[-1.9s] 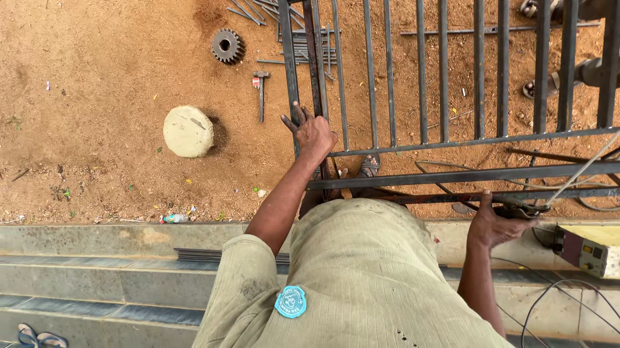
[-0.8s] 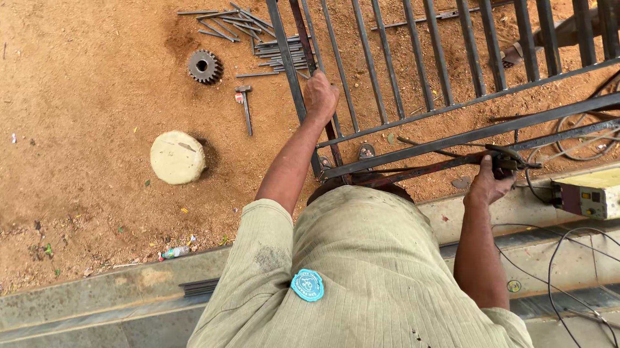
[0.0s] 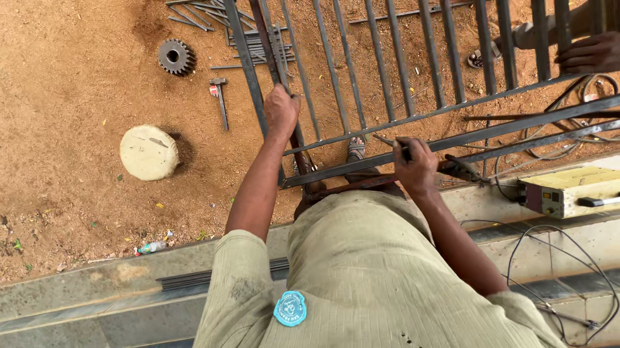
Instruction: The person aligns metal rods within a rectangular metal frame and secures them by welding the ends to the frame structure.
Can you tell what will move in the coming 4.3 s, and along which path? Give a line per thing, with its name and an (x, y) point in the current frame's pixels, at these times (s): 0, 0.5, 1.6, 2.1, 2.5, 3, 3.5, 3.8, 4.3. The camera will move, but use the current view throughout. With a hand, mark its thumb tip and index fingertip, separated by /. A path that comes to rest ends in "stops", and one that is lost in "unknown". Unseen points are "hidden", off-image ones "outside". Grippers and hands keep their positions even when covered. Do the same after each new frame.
welding electrode holder with rod: (461, 170) (461, 170) (461, 170) (461, 170) (461, 170) (461, 170) (461, 170) (465, 175) (489, 191)
square steel bar: (399, 50) (401, 37) (398, 63) (395, 53) (389, 45) (388, 46) (396, 61) (401, 68) (401, 68)
left hand: (296, 96)/(286, 95) (294, 100)/(290, 100) (305, 74)/(294, 62) outside outside outside (399, 11)/outside (386, 86)/(385, 79) (383, 132)/(378, 129)
right hand: (395, 142)/(400, 139) (412, 92)/(416, 87) (410, 101)/(421, 82) (413, 98)/(420, 82) (409, 94)/(419, 89) (409, 93)/(420, 89) (431, 175)/(433, 175) (447, 170)/(450, 166) (473, 188)/(484, 181)

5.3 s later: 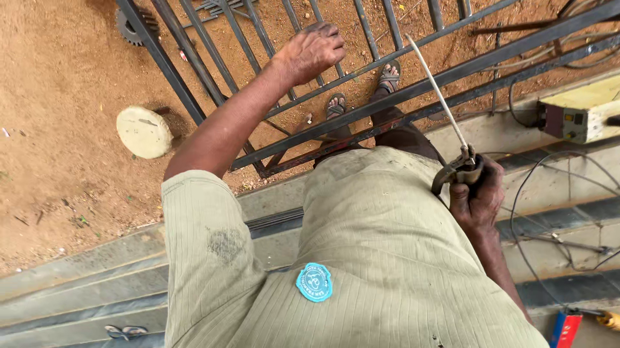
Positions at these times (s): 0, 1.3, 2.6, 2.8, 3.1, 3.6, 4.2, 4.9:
welding electrode holder with rod: (463, 170) (386, 167) (381, 164) (379, 164) stops
square steel bar: (318, 15) hidden (317, 40) stops
right hand: (454, 183)/(477, 160) (365, 184)/(401, 151) (360, 182)/(394, 149) (360, 181)/(393, 149) (360, 181)/(393, 147) stops

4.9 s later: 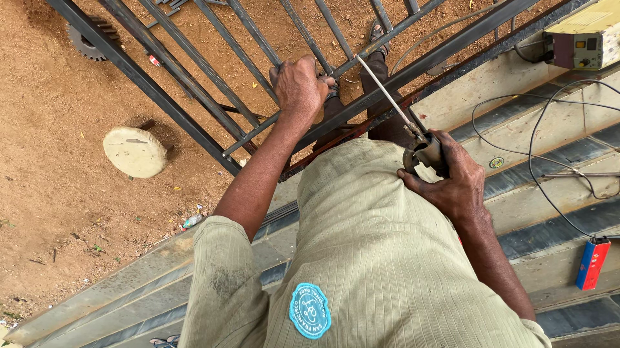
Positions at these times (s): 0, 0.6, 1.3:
welding electrode holder with rod: (425, 153) (425, 154) (456, 143)
right hand: (400, 174)/(429, 132) (401, 174)/(429, 131) (420, 158)/(466, 118)

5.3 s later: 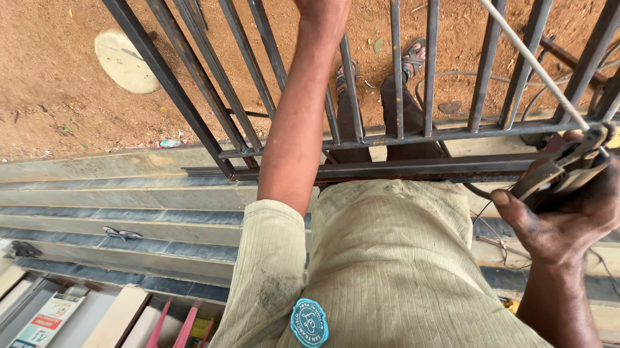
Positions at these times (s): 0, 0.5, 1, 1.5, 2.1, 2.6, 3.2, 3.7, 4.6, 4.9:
welding electrode holder with rod: (562, 172) (542, 165) (543, 154) (435, 18) (414, 16) (416, 19) (416, 24) (396, 36) (406, 37) (433, 29)
square steel bar: hidden hidden (356, 102) (354, 109) (351, 107) (349, 109) (349, 100) (342, 27) stops
right hand: (500, 198)/(561, 164) (482, 188)/(546, 146) (457, 183)/(562, 110) (384, 78)/outside (375, 62)/outside (375, 63)/outside (379, 64)/outside (366, 72)/outside (369, 73)/outside (386, 71)/outside

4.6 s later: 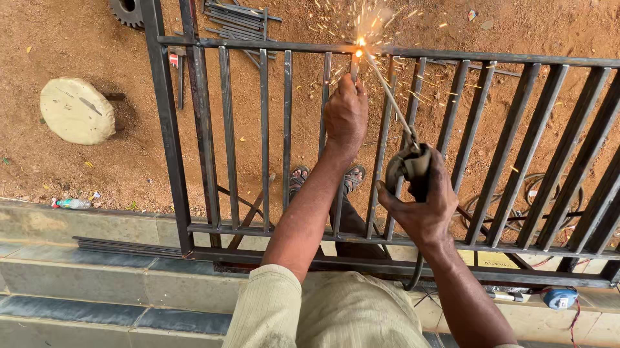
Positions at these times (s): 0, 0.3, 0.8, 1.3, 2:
welding electrode holder with rod: (413, 169) (427, 169) (447, 187) (466, 212) (471, 268)
left hand: (357, 84)/(349, 80) (357, 84)/(349, 81) (357, 80)/(349, 77) (355, 91)/(345, 87) (337, 169)/(333, 162)
right hand: (381, 184)/(426, 146) (391, 186)/(445, 150) (410, 198)/(467, 168) (424, 224)/(486, 199) (431, 269)/(490, 254)

